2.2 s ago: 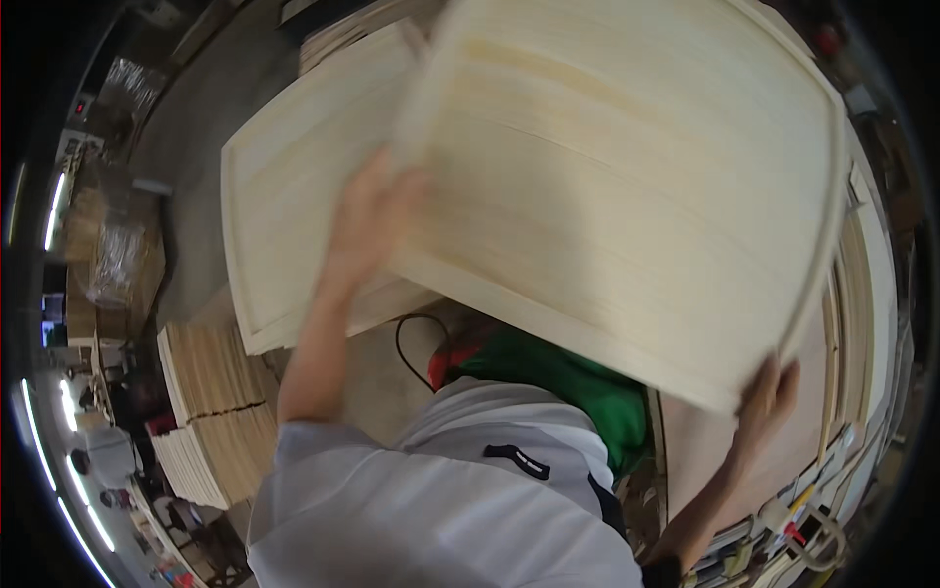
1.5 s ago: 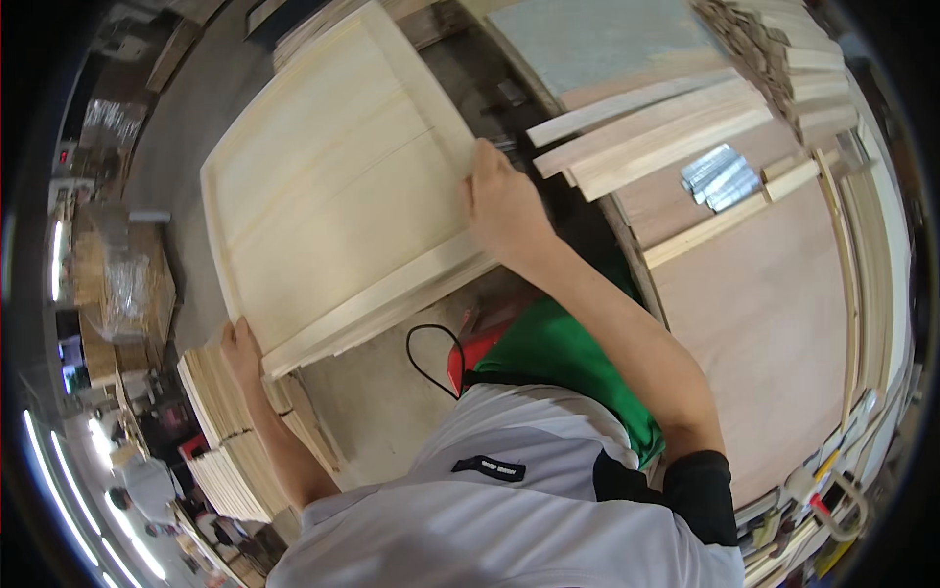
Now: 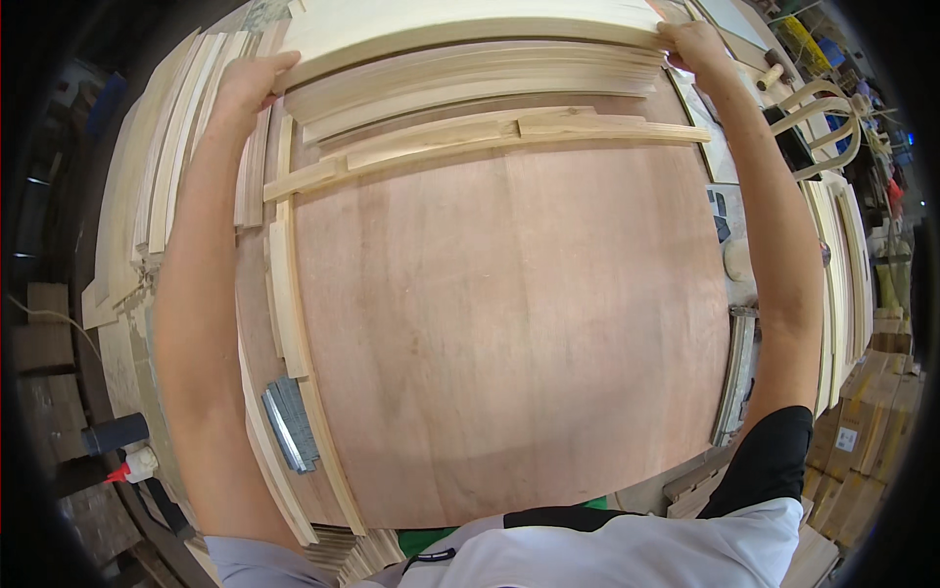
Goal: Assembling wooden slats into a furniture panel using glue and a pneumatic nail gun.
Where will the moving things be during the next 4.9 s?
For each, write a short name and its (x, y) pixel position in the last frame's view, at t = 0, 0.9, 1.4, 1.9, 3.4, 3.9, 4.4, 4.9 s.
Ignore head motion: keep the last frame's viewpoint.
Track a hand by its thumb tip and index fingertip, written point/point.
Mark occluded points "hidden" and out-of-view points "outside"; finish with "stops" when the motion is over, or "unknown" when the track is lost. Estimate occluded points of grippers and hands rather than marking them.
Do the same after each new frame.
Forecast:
wide pale wooden board: (473, 29) (467, 220) (465, 237) stops
wide pale wooden board: (473, 22) (468, 208) (474, 194) (476, 345) (479, 323) (479, 323) (479, 323) (495, 320)
wide pale wooden board: (473, 15) (463, 210) (466, 204) (463, 373) (510, 443) (505, 439) (498, 439) (506, 446)
left hand: (297, 56)/(284, 76) (305, 284)/(299, 265) (303, 256)/(292, 243) (355, 392)/(339, 382) (423, 494)/(400, 475) (458, 436)/(430, 404) (480, 433)/(441, 387) (465, 345)/(416, 289)
right hand: (657, 26)/(662, 41) (696, 219)/(688, 210) (693, 189)/(691, 182) (737, 307)/(738, 286) (682, 423)/(695, 403) (695, 392)/(705, 369) (684, 337)/(692, 308) (692, 233)/(698, 212)

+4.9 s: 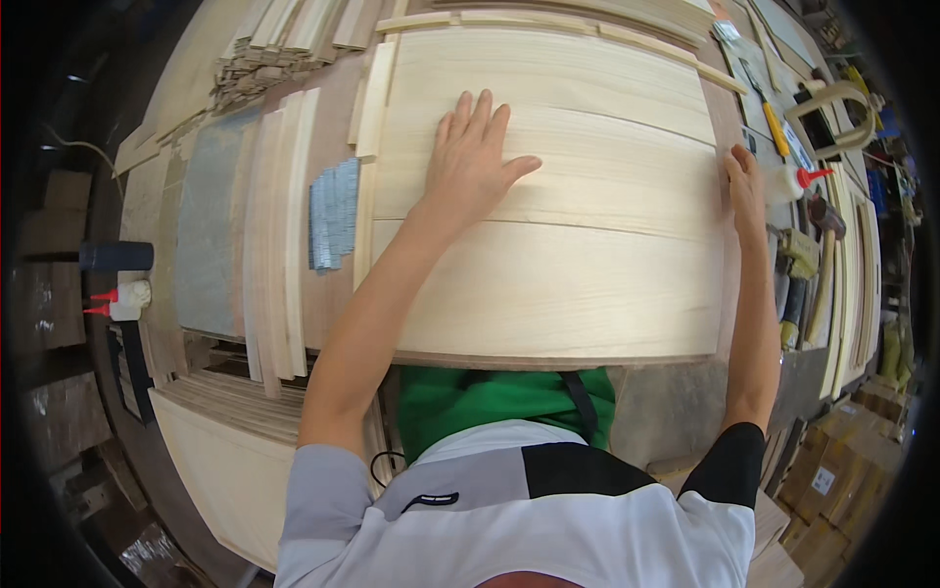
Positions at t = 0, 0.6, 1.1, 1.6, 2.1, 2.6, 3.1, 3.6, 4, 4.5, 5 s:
wide pale wooden board: (551, 290) (551, 290) (536, 273) (561, 273) (553, 290) (520, 281) stops
white glue bottle with red nozzle: (784, 182) (784, 182) (784, 182) (784, 182) (784, 182) (785, 163) (502, 283) (431, 285) (412, 252) (365, 284) (387, 291)
left hand: (531, 168)/(498, 112) (527, 153)/(491, 102) (552, 357)/(549, 290) (542, 360)/(549, 297) (505, 357)/(511, 338) (504, 383)/(504, 368) (530, 269)/(538, 206) (494, 282)/(468, 216) (528, 307)/(520, 271) (514, 297)/(518, 278) (531, 303)/(534, 273)
right hand: (729, 156)/(735, 148) (711, 138)/(715, 124) (741, 233)/(749, 218) (736, 289)/(742, 274) (781, 220)/(799, 218) (772, 161)/(780, 165) (567, 289)/(581, 164) (558, 242)/(522, 197) (485, 244)/(476, 133) (422, 281)/(423, 215) (444, 282)/(452, 201)

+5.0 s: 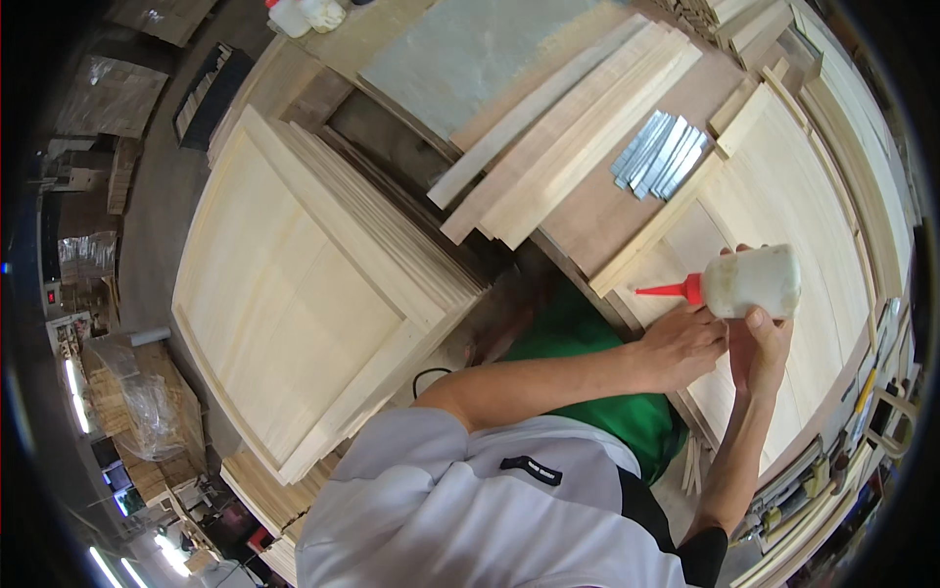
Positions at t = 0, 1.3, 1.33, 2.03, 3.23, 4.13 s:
white glue bottle with red nozzle: (746, 282) (748, 256) (751, 253) (801, 180) (816, 102) (870, 192)
left hand: (709, 354)/(728, 337) (707, 360)/(723, 334) (706, 360)/(723, 334) (702, 362)/(723, 336) (688, 372)/(716, 345) (682, 361)/(707, 338)
right hand: (753, 307)/(755, 247) (745, 269)/(752, 230) (749, 267)/(754, 228) (802, 182)/(801, 163) (825, 96)/(833, 92) (868, 179)/(877, 179)

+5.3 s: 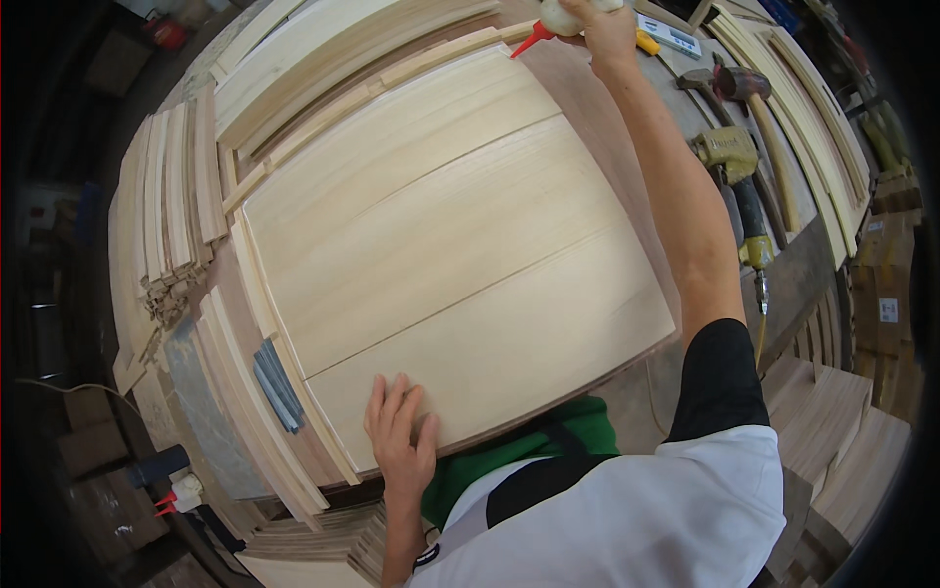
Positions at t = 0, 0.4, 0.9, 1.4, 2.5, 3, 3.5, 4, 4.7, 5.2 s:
white glue bottle with red nozzle: (573, 12) (612, 45) (677, 112) (721, 191) (631, 360) (374, 452) (450, 421) (669, 347) (804, 307) (691, 77)
right hand: outside (609, 32)/(616, 22) (671, 96)/(677, 80) (724, 181)/(724, 163) (645, 384)/(644, 324) (374, 453)/(379, 393) (449, 428)/(461, 370) (667, 364)/(684, 322) (815, 318)/(811, 286) (700, 97)/(710, 72)

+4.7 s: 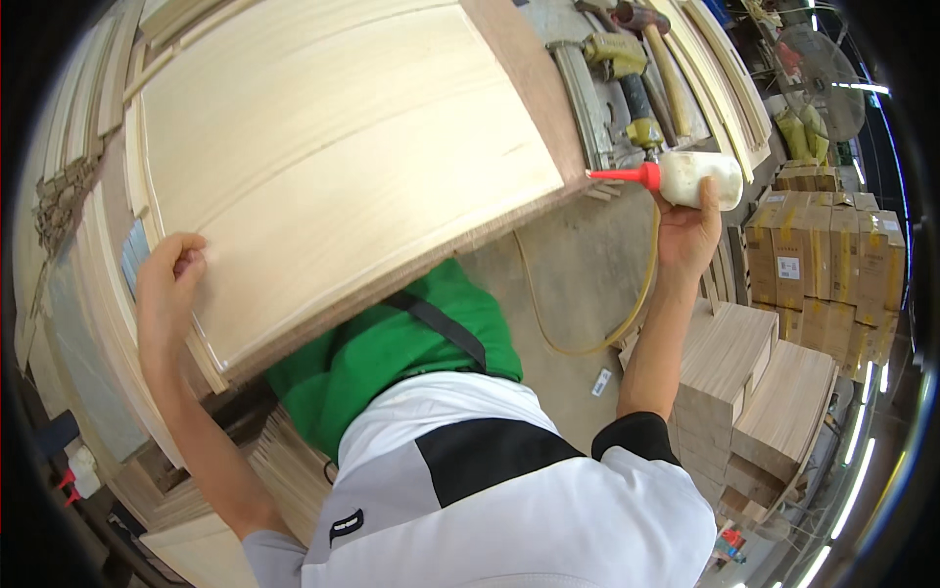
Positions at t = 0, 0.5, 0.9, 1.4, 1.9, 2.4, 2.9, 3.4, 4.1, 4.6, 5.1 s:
white glue bottle with red nozzle: (695, 179) outside (576, 7) outside stops
narrow wooden slat: hidden hidden hidden (117, 329) (115, 334) (110, 334) (193, 235) (135, 278) (130, 310) (128, 332) (128, 332)
narrow wooden slat: hidden hidden hidden hidden hidden hidden hidden hidden hidden (87, 94) (153, 174)
left hand: (195, 271)/(194, 255) (193, 352)/(191, 344) (173, 357)/(171, 354) (125, 321)/(111, 325) (120, 321)/(108, 320) (98, 337)/(103, 327) (190, 236)/(188, 219) (161, 276)/(132, 271) (133, 99)/(127, 98) (100, 113)/(109, 114) (212, 325)/(222, 278)
right hand: (709, 180)/(701, 158) outside (583, 11)/outside (504, 47)/(496, 26) (497, 92)/(490, 73) (496, 99)/(486, 79) (221, 197)/(227, 187) (188, 239)/(195, 242) (323, 179)/(323, 177) (300, 142)/(303, 145) (148, 125)/(162, 109)

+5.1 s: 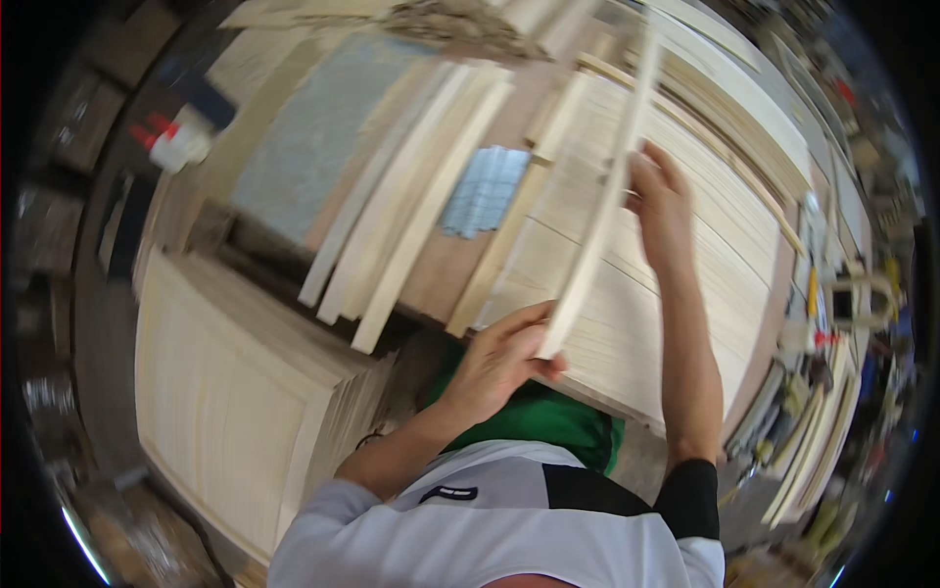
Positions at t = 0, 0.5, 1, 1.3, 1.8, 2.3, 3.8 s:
narrow wooden slat: (614, 191) (579, 220) (570, 212) (563, 209) (546, 209) (542, 211) (474, 174)
left hand: (542, 327)/(568, 307) (524, 377)/(527, 317) (515, 365)/(516, 307) (505, 360)/(507, 304) (485, 347)/(488, 300) (480, 345)/(486, 299) (571, 91)/(567, 90)
right hand: (641, 157)/(635, 145) (596, 185)/(605, 173) (588, 182)/(596, 169) (582, 179)/(591, 167) (575, 176)/(584, 173) (570, 171)/(584, 172) (770, 431)/(772, 436)

